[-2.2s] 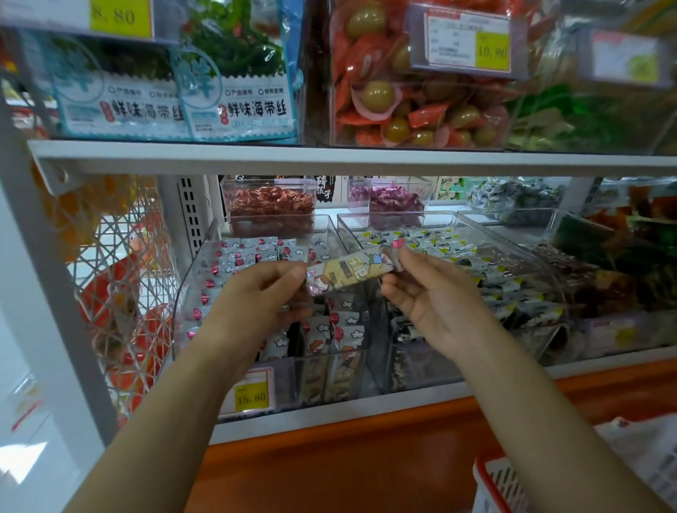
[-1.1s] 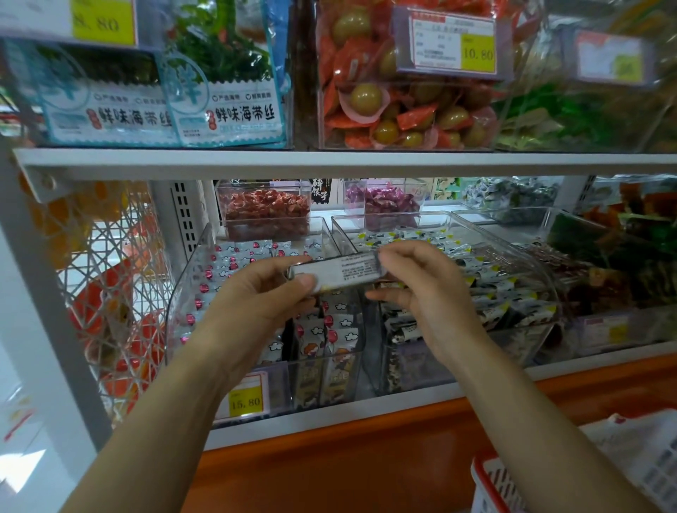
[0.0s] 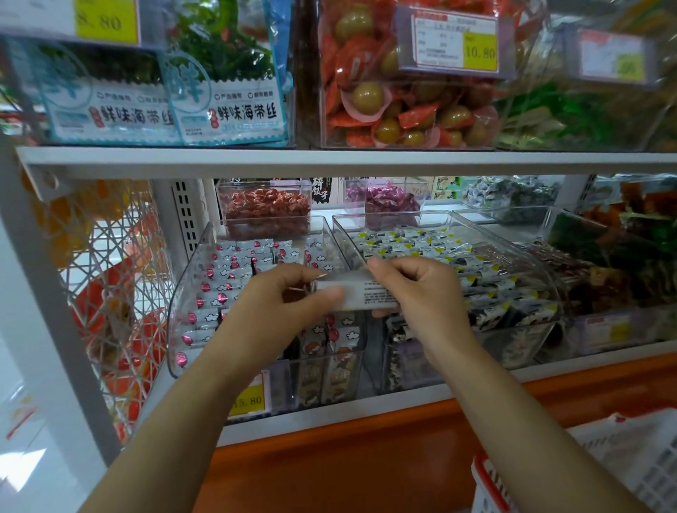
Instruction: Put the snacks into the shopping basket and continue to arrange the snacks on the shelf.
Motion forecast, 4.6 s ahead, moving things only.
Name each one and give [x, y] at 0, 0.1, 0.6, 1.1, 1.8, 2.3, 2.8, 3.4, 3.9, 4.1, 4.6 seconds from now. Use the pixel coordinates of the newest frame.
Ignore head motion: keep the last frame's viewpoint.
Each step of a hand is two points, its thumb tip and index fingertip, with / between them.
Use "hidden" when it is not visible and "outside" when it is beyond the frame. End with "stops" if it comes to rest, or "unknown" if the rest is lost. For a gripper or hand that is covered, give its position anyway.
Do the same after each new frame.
small cartoon-printed snack bar packet: [354, 291] [353, 290] [346, 238] [318, 277] hidden hidden hidden hidden hidden hidden hidden
small cartoon-printed snack bar packet: hidden hidden hidden hidden [312, 262] [339, 251] [333, 264] [333, 258] [337, 267] [345, 279] [351, 294]
left hand: [338, 288]/[339, 292] [335, 290]/[339, 283] [311, 281]/[299, 256] [316, 293]/[310, 284] [299, 290]/[296, 286] [282, 260]/[275, 236] [281, 262]/[282, 275] [276, 267]/[279, 258] [306, 274]/[311, 250] [318, 283]/[319, 251] [322, 281]/[325, 284]
right hand: [369, 257]/[369, 284] [375, 253]/[364, 274] [354, 230]/[361, 217] [324, 270]/[321, 271] [323, 250]/[318, 253] [381, 224]/[385, 229] [375, 256]/[370, 264] [384, 265]/[381, 251] [368, 257]/[363, 245] [369, 262]/[366, 265] [368, 264]/[370, 280]

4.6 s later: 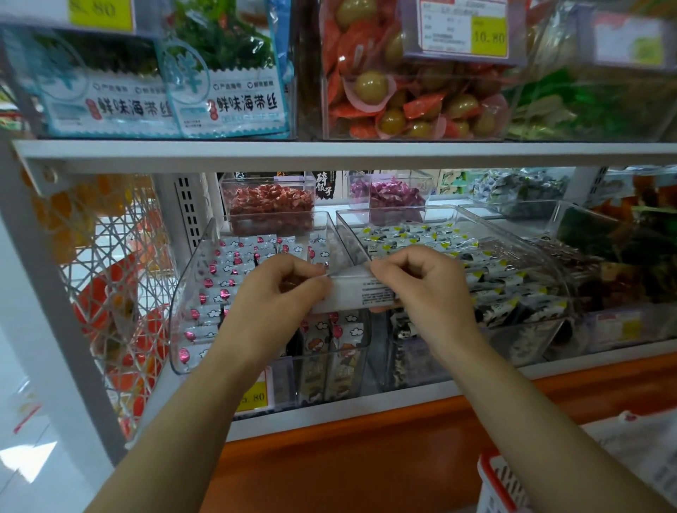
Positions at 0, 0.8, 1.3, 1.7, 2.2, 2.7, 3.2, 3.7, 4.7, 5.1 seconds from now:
small cartoon-printed snack bar packet: [354, 290] [347, 289] [340, 280] [327, 255] [324, 242] [313, 260] hidden hidden hidden hidden
small cartoon-printed snack bar packet: hidden hidden hidden hidden hidden hidden hidden hidden [317, 253] [338, 233]
left hand: [325, 277]/[328, 280] [315, 276]/[325, 258] [302, 269]/[318, 266] [285, 238]/[311, 252] [316, 287]/[313, 269] [309, 287]/[309, 271] [306, 287]/[306, 269] [301, 290]/[298, 271] [295, 279]/[296, 263] [278, 255]/[272, 226]
right hand: [372, 259]/[374, 275] [376, 273]/[371, 285] [379, 260]/[360, 275] [330, 253]/[340, 216] [313, 242]/[318, 218] [313, 267]/[315, 264] [317, 227]/[311, 235] [291, 261]/[290, 258] [321, 226]/[318, 229] [374, 204]/[374, 209]

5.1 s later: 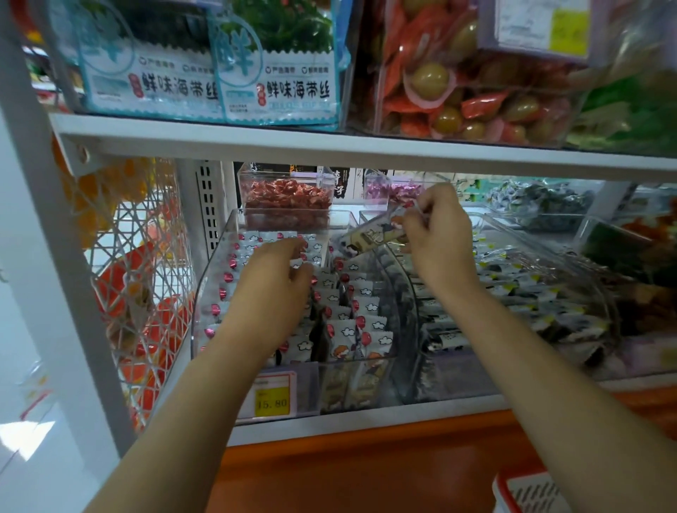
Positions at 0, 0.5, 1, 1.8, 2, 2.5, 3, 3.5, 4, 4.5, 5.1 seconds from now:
small cartoon-printed snack bar packet: [370, 235] [366, 265] [365, 257] [392, 289] [390, 298] [389, 294] [390, 295] [366, 259] [347, 242] hidden hidden
left hand: [308, 253]/[301, 223] [308, 261]/[316, 274] [307, 263]/[314, 271] [364, 288]/[366, 261] [364, 282]/[355, 289] [364, 283]/[359, 285] [347, 274]/[369, 269] [326, 240]/[347, 261] [341, 283]/[336, 265] [336, 280]/[332, 267] [321, 275]/[320, 262]
right hand: [410, 206]/[412, 212] [416, 252]/[408, 264] [423, 261]/[417, 258] [414, 258]/[411, 283] [407, 263]/[405, 286] [405, 263]/[398, 282] [425, 286]/[407, 297] [366, 256]/[379, 222] [344, 237]/[342, 206] [346, 232]/[339, 241] [349, 218]/[348, 221]

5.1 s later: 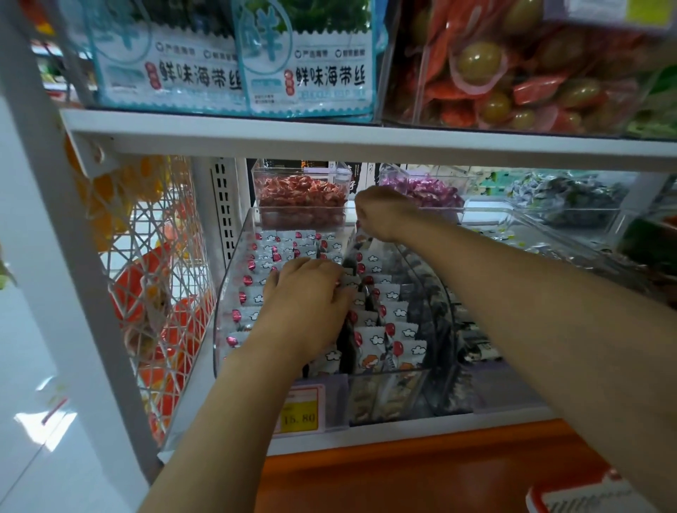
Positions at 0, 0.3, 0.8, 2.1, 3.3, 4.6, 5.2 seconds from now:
small cartoon-printed snack bar packet: [365, 244] [389, 223] [395, 267] [409, 273] [412, 295] [455, 230] [461, 236]
left hand: [346, 279]/[343, 263] [333, 254]/[328, 228] [332, 260]/[348, 273] [372, 271]/[371, 244] [401, 289]/[391, 285] [375, 241]/[361, 248] [370, 250]/[364, 275]
right hand: [370, 216]/[370, 219] [429, 204]/[430, 204] [448, 262]/[436, 255] [450, 256]/[448, 243] [449, 259]/[444, 278] [475, 223]/[479, 231] [486, 229]/[491, 242]

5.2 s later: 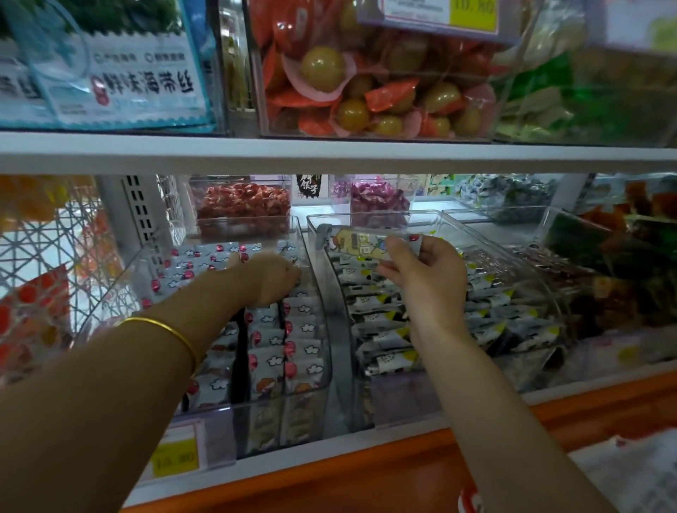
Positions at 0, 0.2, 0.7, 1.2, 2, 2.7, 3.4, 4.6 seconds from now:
small cartoon-printed snack bar packet: [367, 244] [363, 243] [355, 245] [298, 221] [282, 255] hidden hidden hidden
small cartoon-printed snack bar packet: hidden hidden hidden hidden hidden [295, 237] [269, 306] [290, 309]
left hand: [292, 260]/[288, 287] [288, 265]/[286, 286] [295, 261]/[292, 260] [292, 263]/[292, 277] [263, 279]/[262, 268] [231, 271]/[230, 242] [205, 285]/[222, 309] [240, 310]/[241, 271]
right hand: [389, 236]/[396, 249] [386, 234]/[396, 255] [377, 235]/[388, 243] [303, 202]/[313, 208] [281, 231]/[280, 226] [329, 205]/[337, 211] [328, 290]/[323, 295] [330, 296]/[319, 281]

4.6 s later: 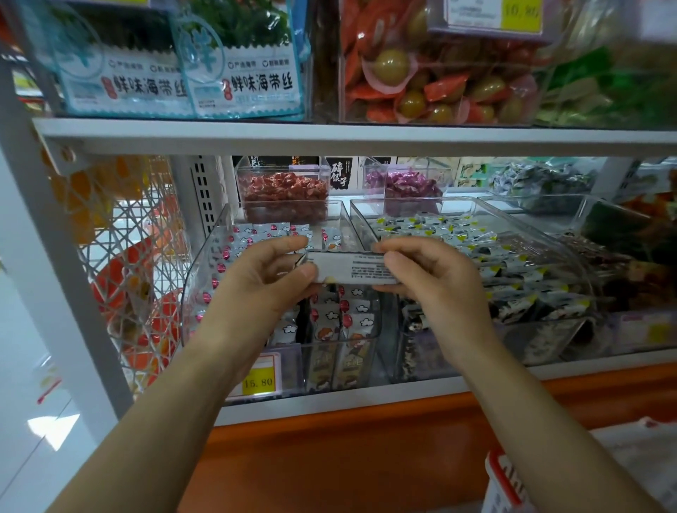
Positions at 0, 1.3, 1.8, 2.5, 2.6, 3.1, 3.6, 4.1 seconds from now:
small cartoon-printed snack bar packet: [351, 268] [360, 263] [410, 228] [411, 228] [412, 228] [331, 207] hidden hidden
left hand: [312, 266]/[311, 236] [331, 272]/[345, 242] [321, 223]/[320, 202] [338, 236]/[327, 241] [338, 235]/[327, 245] [340, 237]/[329, 254] [318, 250]/[311, 246] [313, 255]/[305, 248]
right hand: [385, 258]/[377, 245] [392, 245]/[384, 250] [432, 224]/[427, 237] [434, 222]/[429, 223] [435, 220]/[428, 220] [336, 185]/[344, 175] [336, 226]/[324, 221] [321, 229]/[322, 224]

